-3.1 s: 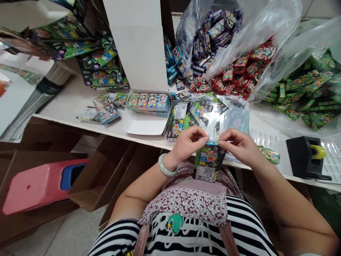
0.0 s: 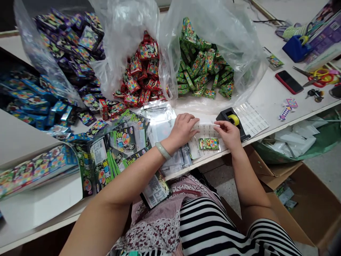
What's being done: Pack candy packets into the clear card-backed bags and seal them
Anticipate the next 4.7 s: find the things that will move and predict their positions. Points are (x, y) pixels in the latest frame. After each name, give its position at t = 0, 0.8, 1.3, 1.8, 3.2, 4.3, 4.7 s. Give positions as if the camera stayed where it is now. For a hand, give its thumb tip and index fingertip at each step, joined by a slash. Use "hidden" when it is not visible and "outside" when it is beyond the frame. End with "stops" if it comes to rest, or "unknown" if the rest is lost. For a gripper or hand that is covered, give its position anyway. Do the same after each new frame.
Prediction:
left hand: (197, 129)/(198, 121) (198, 129)/(198, 130) (198, 129)/(197, 130) (196, 129)/(195, 129) (196, 130)/(196, 130) (191, 130)/(189, 131) (190, 129)/(189, 130)
right hand: (214, 126)/(213, 123) (212, 126)/(214, 126) (211, 124)/(212, 125) (206, 126)/(207, 128) (209, 125)/(208, 125) (203, 126)/(204, 127) (197, 128)/(197, 129)

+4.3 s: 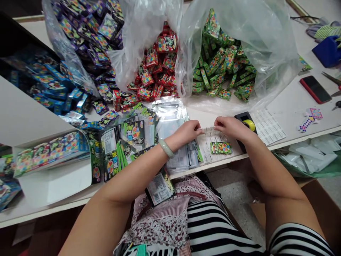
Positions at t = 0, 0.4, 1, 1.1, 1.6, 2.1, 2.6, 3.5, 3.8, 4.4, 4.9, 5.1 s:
left hand: (202, 131)/(200, 132) (201, 130)/(200, 131) (200, 129)/(202, 129) (199, 130)/(202, 128) (198, 129)/(202, 123) (200, 127)/(204, 123) (200, 127)/(202, 121) (200, 127)/(202, 127) stops
right hand: (215, 128)/(215, 129) (208, 130)/(208, 131) (212, 130)/(209, 128) (213, 129)/(210, 128) (220, 123)/(212, 118) (212, 123)/(210, 121) (205, 127)/(204, 126) (206, 126)/(205, 126) (209, 126)/(205, 120) (225, 120)/(222, 119) (225, 120)/(224, 122) (226, 121)/(226, 123)

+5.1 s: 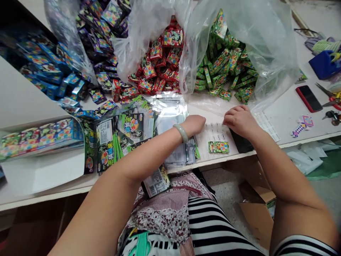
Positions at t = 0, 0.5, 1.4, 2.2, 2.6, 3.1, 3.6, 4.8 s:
filled card-backed candy bag: (156, 180) (156, 180) (145, 181) (141, 186) (140, 186) outside (41, 135) (41, 135)
clear bag with black-green card: hidden hidden hidden hidden hidden hidden (123, 154) (140, 154)
left hand: (198, 125)/(200, 125) (199, 125)/(203, 118) (130, 165)/(129, 160) (129, 170)/(127, 166) (128, 179)/(121, 164) outside (107, 156)/(95, 136) (142, 180)/(136, 173)
right hand: (224, 120)/(224, 122) (225, 122)/(227, 124) (127, 180)/(139, 179) (125, 165)/(138, 161) (122, 169)/(134, 164) (143, 148)/(149, 143) (166, 129)/(164, 118) (133, 142)/(126, 129)

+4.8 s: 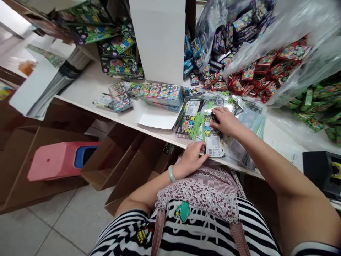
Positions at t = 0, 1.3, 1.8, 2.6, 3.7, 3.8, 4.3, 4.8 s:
clear bag with black-green card: (213, 135) hidden (236, 125) (225, 139) (234, 112) (240, 118) (229, 157) (230, 169)
left hand: (209, 154)/(205, 147) (213, 162)/(218, 153) (236, 152)/(238, 138) (225, 132)/(223, 131) (225, 110)/(223, 106) (230, 115)/(226, 113) (225, 136)/(223, 120) (226, 144)/(224, 142)

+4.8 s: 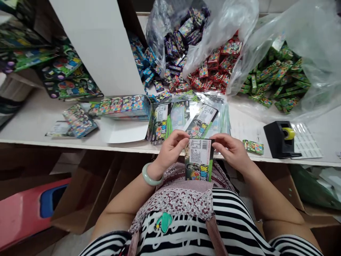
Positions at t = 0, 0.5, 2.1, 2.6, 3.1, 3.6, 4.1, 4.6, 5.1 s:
clear bag with black-green card: (199, 160) (196, 160) (195, 161) (201, 155) (201, 154) (200, 157) (199, 157) (195, 151) (182, 123)
left hand: (190, 138)/(190, 137) (195, 139)/(192, 137) (195, 139)/(194, 140) (197, 133)/(194, 132) (197, 133)/(195, 132) (198, 135)/(198, 136) (202, 135)/(197, 135) (188, 129)/(187, 124) (170, 125)/(159, 120)
right hand: (212, 143)/(210, 140) (208, 143)/(211, 142) (241, 124)/(240, 120) (253, 125)/(249, 122) (259, 130)/(258, 131) (200, 132)/(203, 133) (201, 131)/(203, 132) (215, 121)/(212, 120) (261, 104)/(263, 102)

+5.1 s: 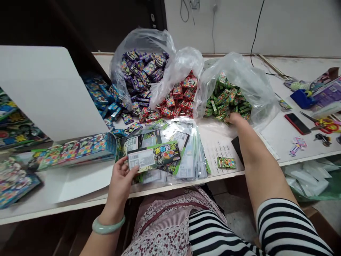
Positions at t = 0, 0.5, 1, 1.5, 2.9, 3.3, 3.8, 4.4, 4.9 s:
clear bag with black-green card: (154, 156) (155, 158) (153, 166) (150, 167) (159, 165) (153, 162) (142, 161) (147, 164) (152, 165)
green candy packet: hidden (225, 118) (178, 149) (160, 159) (176, 161) hidden hidden hidden hidden
red candy packet: hidden hidden hidden hidden hidden hidden (169, 107) (182, 146) (175, 156)
left hand: (138, 163)/(127, 159) (140, 168)/(129, 158) (153, 170)/(153, 161) (160, 165)/(159, 162) (161, 178)/(157, 153) (157, 176)/(148, 150) (149, 173)/(135, 149) (153, 177)/(142, 152) (157, 180)/(150, 153)
right hand: (224, 122)/(225, 119) (226, 119)/(224, 119) (182, 150)/(178, 143) (167, 169)/(160, 149) (183, 168)/(170, 153) (171, 141)/(167, 133) (169, 107)/(171, 106) (180, 145)/(181, 134) (180, 163)/(171, 148)

